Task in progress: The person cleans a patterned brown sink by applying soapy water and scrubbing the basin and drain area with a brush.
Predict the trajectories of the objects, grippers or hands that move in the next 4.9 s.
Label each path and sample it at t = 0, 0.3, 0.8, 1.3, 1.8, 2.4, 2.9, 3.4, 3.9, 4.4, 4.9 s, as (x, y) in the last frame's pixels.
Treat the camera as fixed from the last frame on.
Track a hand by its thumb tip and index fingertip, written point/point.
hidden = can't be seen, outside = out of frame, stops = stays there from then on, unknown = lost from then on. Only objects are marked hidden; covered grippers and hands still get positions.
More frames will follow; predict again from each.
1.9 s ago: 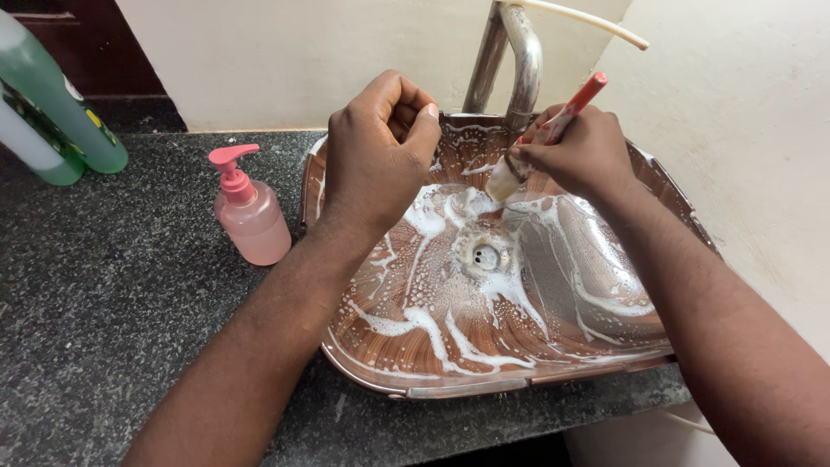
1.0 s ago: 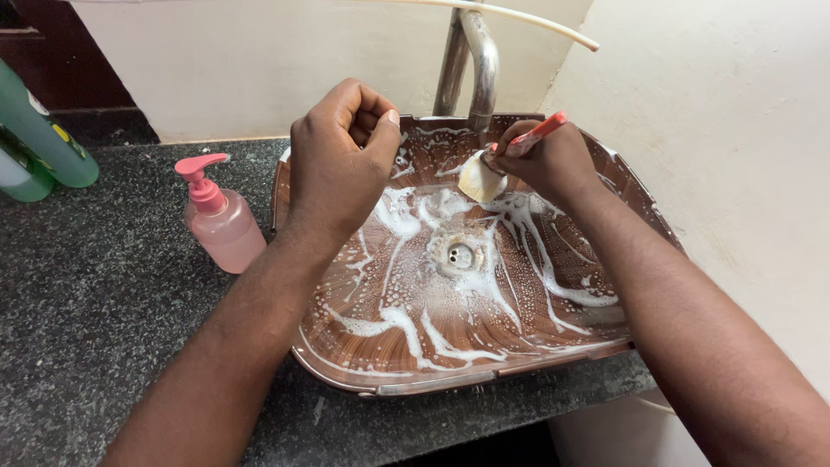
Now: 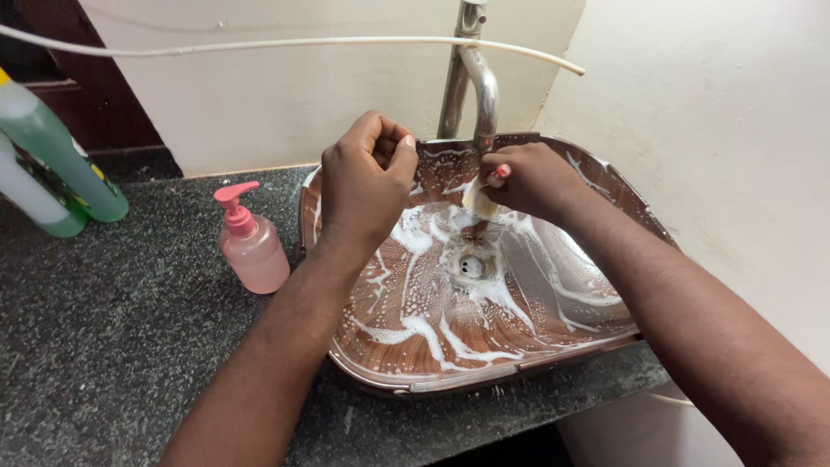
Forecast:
red-handled paintbrush: (489, 188) (483, 196) (499, 181) (568, 133) (562, 146) (563, 158) (553, 159) (551, 159) (536, 162) (537, 158) (547, 142)
right hand: (487, 191)/(490, 178) (482, 205)/(481, 186) (493, 194)/(501, 181) (539, 138)/(566, 146) (534, 144)/(554, 151) (545, 162)/(555, 160) (536, 164)/(543, 165) (536, 162)/(544, 164) (523, 166)/(535, 172) (518, 163)/(533, 171) (525, 141)/(545, 151)

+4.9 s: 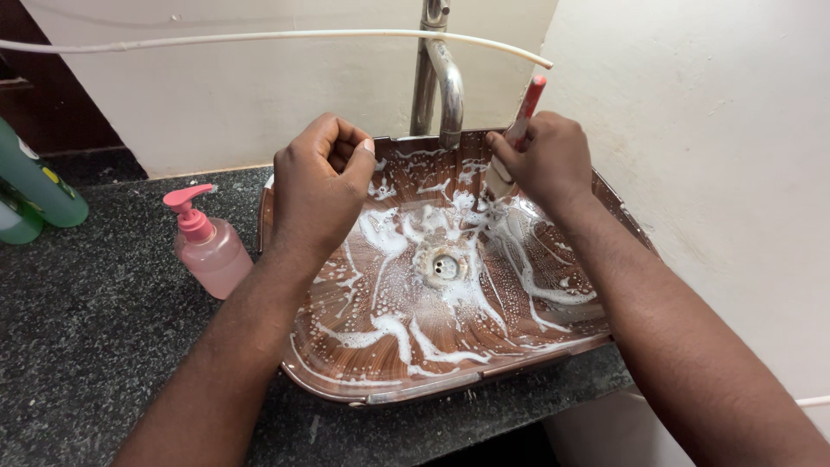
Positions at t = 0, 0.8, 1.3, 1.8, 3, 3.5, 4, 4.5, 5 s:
red-handled paintbrush: (514, 140) (512, 148) (522, 142) (479, 181) (474, 168) (439, 246) (434, 247) (454, 209) (479, 186)
right hand: (491, 140)/(512, 149) (491, 162)/(508, 165) (508, 139)/(523, 152) (457, 198)/(484, 199) (454, 179)/(461, 173) (450, 255)/(431, 240) (438, 262)/(428, 251) (444, 224)/(445, 209) (471, 202)/(477, 192)

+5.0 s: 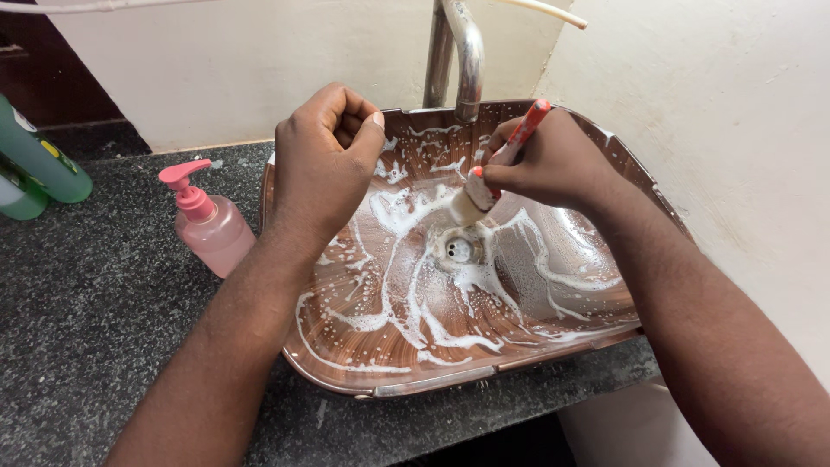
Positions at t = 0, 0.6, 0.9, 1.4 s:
red-handled paintbrush: (499, 161) (534, 143) (471, 180) (498, 166)
right hand: (490, 178)/(497, 167) (522, 150)/(535, 149) (458, 196)/(458, 181) (488, 172)/(501, 166)

